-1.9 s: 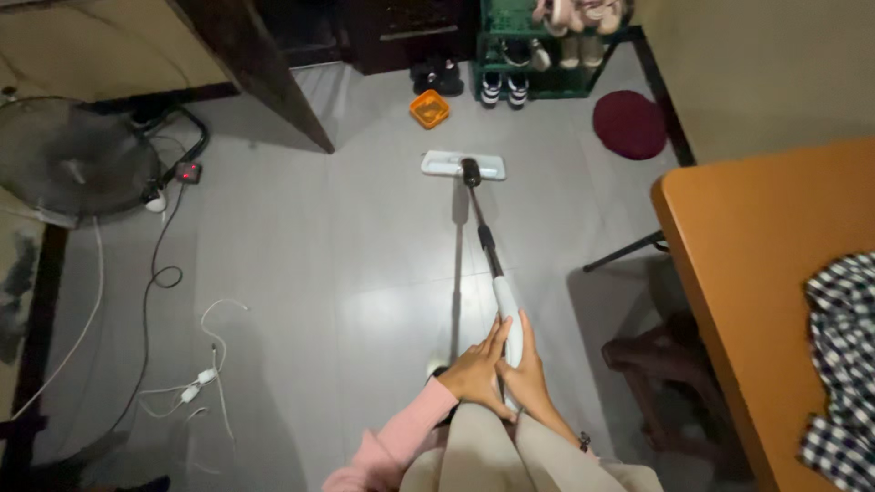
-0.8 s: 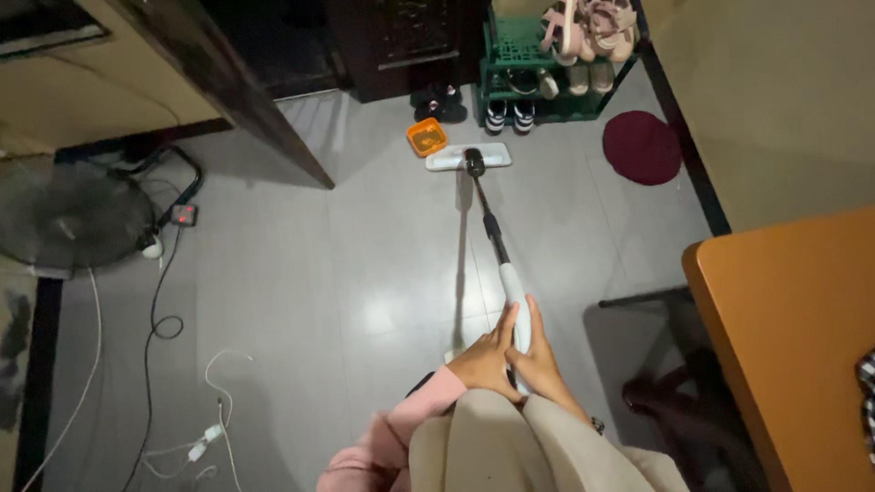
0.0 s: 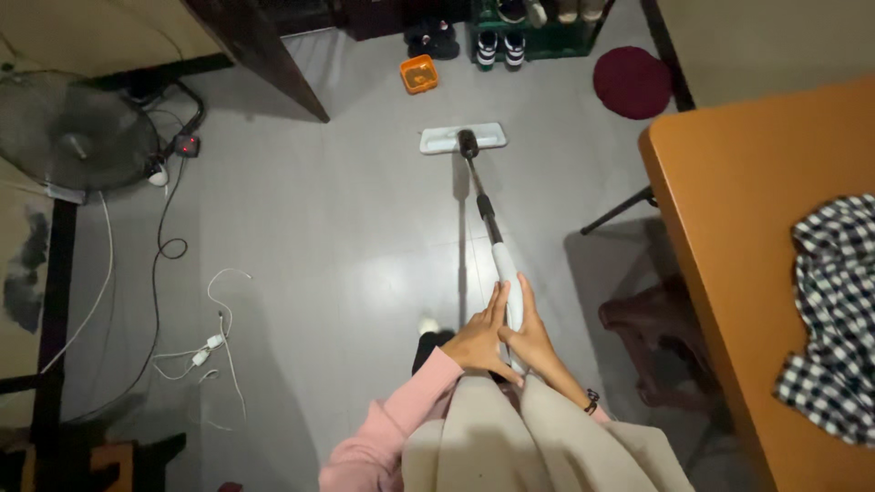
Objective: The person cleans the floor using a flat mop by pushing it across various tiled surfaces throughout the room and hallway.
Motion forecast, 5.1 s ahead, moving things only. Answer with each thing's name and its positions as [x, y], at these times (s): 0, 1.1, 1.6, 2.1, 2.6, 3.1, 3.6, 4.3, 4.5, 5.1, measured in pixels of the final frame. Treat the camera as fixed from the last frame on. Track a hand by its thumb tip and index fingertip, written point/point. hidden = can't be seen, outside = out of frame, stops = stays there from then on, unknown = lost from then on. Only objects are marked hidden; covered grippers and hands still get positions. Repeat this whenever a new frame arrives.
flat mop with white handle: [487, 212] [529, 359] [524, 358] [510, 363] [474, 315] [487, 267] [512, 246] [530, 198] [532, 170] [525, 91]
left hand: [518, 385]/[502, 284] outside/[531, 432] outside/[521, 409] [501, 449]/[488, 405] [474, 390]/[462, 350] [507, 353]/[505, 313] [519, 333]/[503, 291] [531, 287]/[513, 253] [530, 257]/[516, 227] [515, 161]/[507, 147]
right hand: [505, 328]/[521, 273] outside/[557, 448] outside/[547, 460] outside [434, 467]/[479, 426] [457, 383]/[509, 342] [475, 357]/[518, 318] [488, 306]/[532, 273] [488, 277]/[531, 247] [477, 180]/[520, 157]

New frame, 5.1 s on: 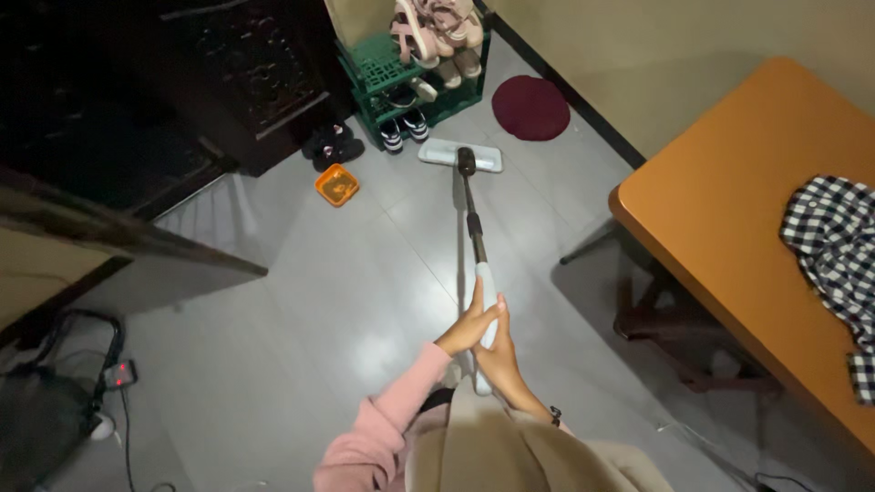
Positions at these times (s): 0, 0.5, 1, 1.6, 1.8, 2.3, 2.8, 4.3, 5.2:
flat mop with white handle: [474, 227] [475, 214] [505, 242] [536, 278] [541, 284] [550, 299] [563, 327] [558, 345] [490, 312]
left hand: [501, 305]/[478, 278] [502, 293]/[481, 264] [540, 319]/[515, 291] [594, 359]/[553, 319] [590, 363]/[553, 324] [598, 388]/[563, 343] [622, 430]/[583, 380] [632, 436]/[586, 391] [560, 388]/[521, 351]
right hand: [473, 339]/[502, 296] [470, 324]/[499, 284] [520, 355]/[543, 310] [573, 391]/[588, 344] [571, 394]/[588, 346] [577, 419]/[595, 368] [603, 466]/[620, 408] [630, 480]/[628, 417] [551, 426]/[555, 371]

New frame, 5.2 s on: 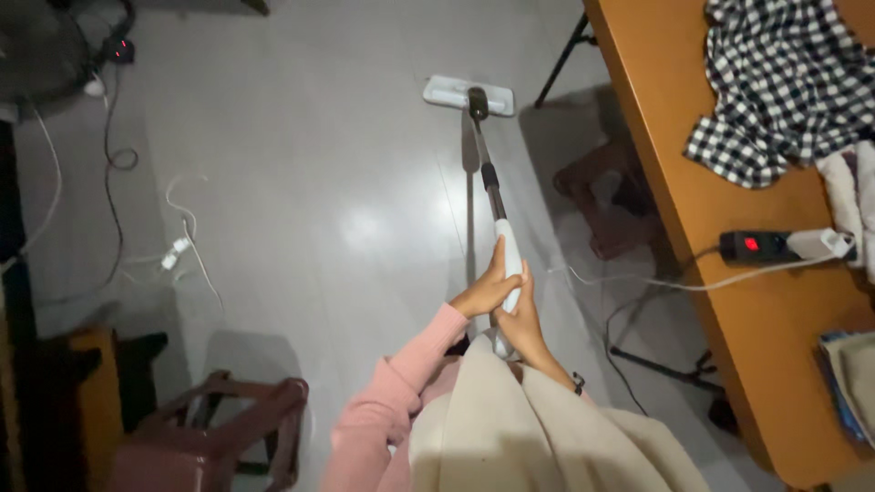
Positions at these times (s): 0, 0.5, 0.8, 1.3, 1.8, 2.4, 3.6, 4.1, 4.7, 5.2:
flat mop with white handle: [491, 179] [465, 138] [465, 100] [486, 51] outside outside [401, 32] [330, 48] [278, 166] [308, 209]
left hand: [521, 278]/[500, 235] [480, 237]/[466, 199] [474, 193]/[465, 156] [484, 133]/[478, 105] [451, 76]/[451, 52] [420, 47]/[426, 26] [374, 97]/[379, 87] [299, 118]/[314, 109] [225, 217]/[238, 219] [255, 225]/[269, 222]
right hand: [495, 305]/[525, 261] [454, 262]/[486, 219] [444, 211]/[480, 176] [452, 153]/[493, 127] [422, 99]/[463, 72] [390, 49]/[431, 28] [319, 118]/[368, 108] [218, 120]/[271, 116] [127, 172]/[173, 214] [188, 159]/[215, 204]

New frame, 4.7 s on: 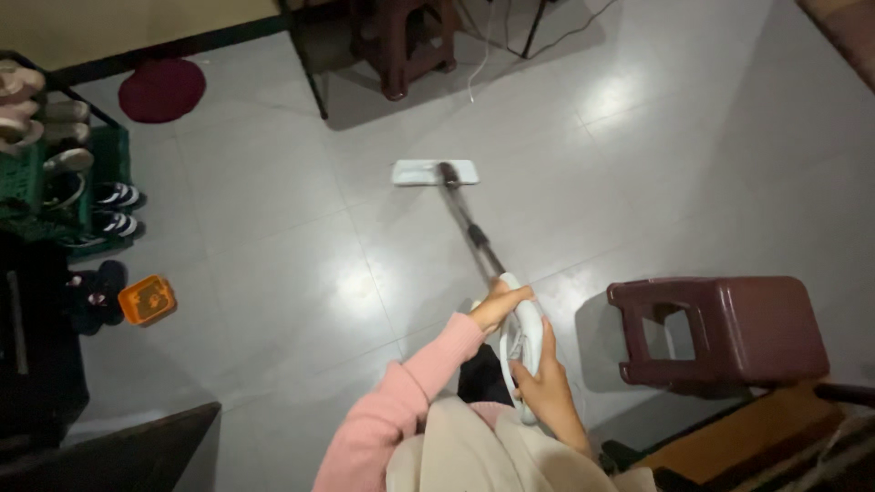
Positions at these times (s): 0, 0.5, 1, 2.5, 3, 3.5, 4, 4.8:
flat mop with white handle: [479, 238] [508, 226] [505, 194] [513, 131] [547, 54] outside outside outside
left hand: [532, 294]/[528, 292] [527, 286]/[519, 280] [514, 248]/[510, 236] [486, 191]/[497, 189] [522, 104]/[529, 105] [560, 39]/[564, 40] [575, 29]/[581, 32] [584, 30]/[597, 29]
right hand: [515, 365]/[549, 317] [483, 329]/[524, 299] [462, 285]/[507, 262] [450, 215]/[494, 206] [488, 118]/[527, 106] [530, 55]/[563, 45] [543, 41]/[552, 44] [555, 43]/[564, 48]

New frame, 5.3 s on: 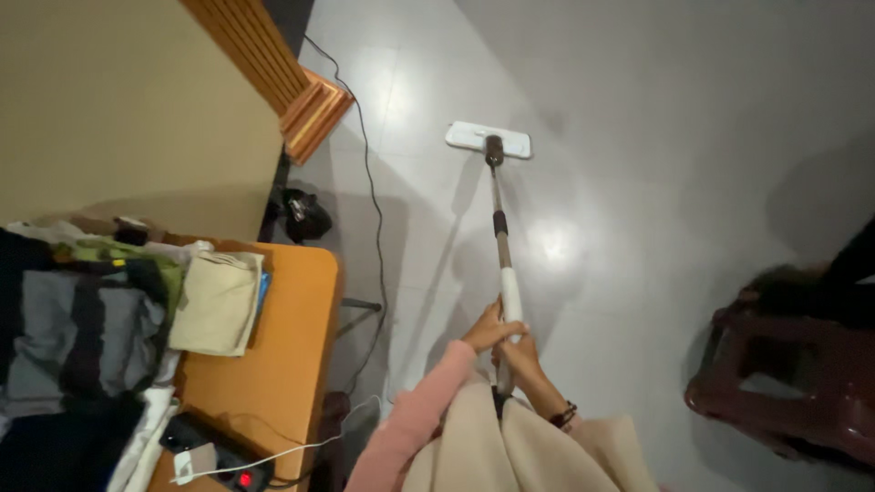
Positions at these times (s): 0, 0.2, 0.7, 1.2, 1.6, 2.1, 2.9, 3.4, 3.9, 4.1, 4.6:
flat mop with white handle: [500, 224] [502, 217] [479, 160] [527, 55] outside outside outside outside outside outside outside
left hand: [526, 328]/[510, 293] [530, 324]/[517, 288] [538, 268]/[509, 227] [555, 141]/[536, 122] [597, 48]/[578, 28] outside outside outside outside outside outside
right hand: [497, 344]/[499, 337] [502, 344]/[504, 332] [512, 301]/[532, 246] [524, 153]/[556, 120] [569, 58]/[599, 28] outside outside outside outside outside outside

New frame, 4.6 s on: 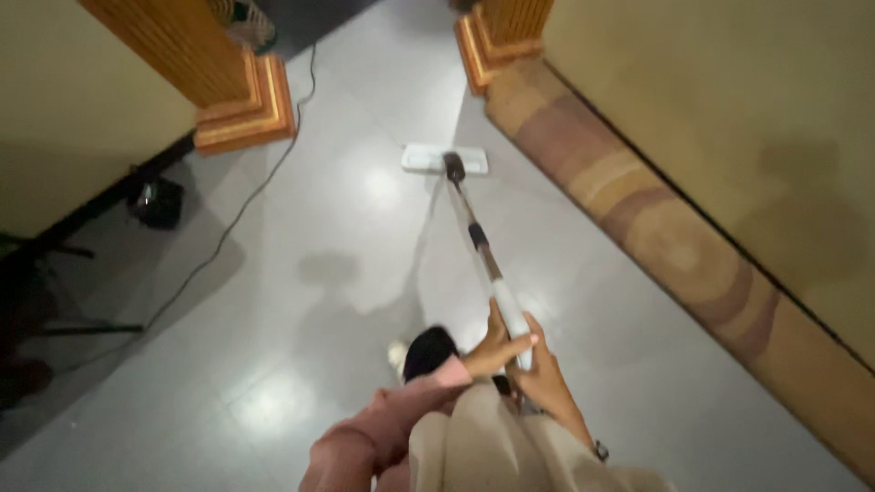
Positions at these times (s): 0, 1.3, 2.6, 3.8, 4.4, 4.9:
flat mop with white handle: [479, 238] [460, 85] outside [445, 55] [487, 115] [541, 175]
left hand: [534, 339]/[505, 296] [510, 161]/[485, 143] [439, 22]/[418, 46] [500, 110]/[498, 116] [555, 160]/[551, 170] [617, 220]/[601, 217]
right hand: [512, 365]/[527, 312] [491, 173]/[499, 133] [441, 46]/[441, 11] [490, 140]/[488, 94] [546, 195]/[534, 155] [615, 262]/[595, 214]

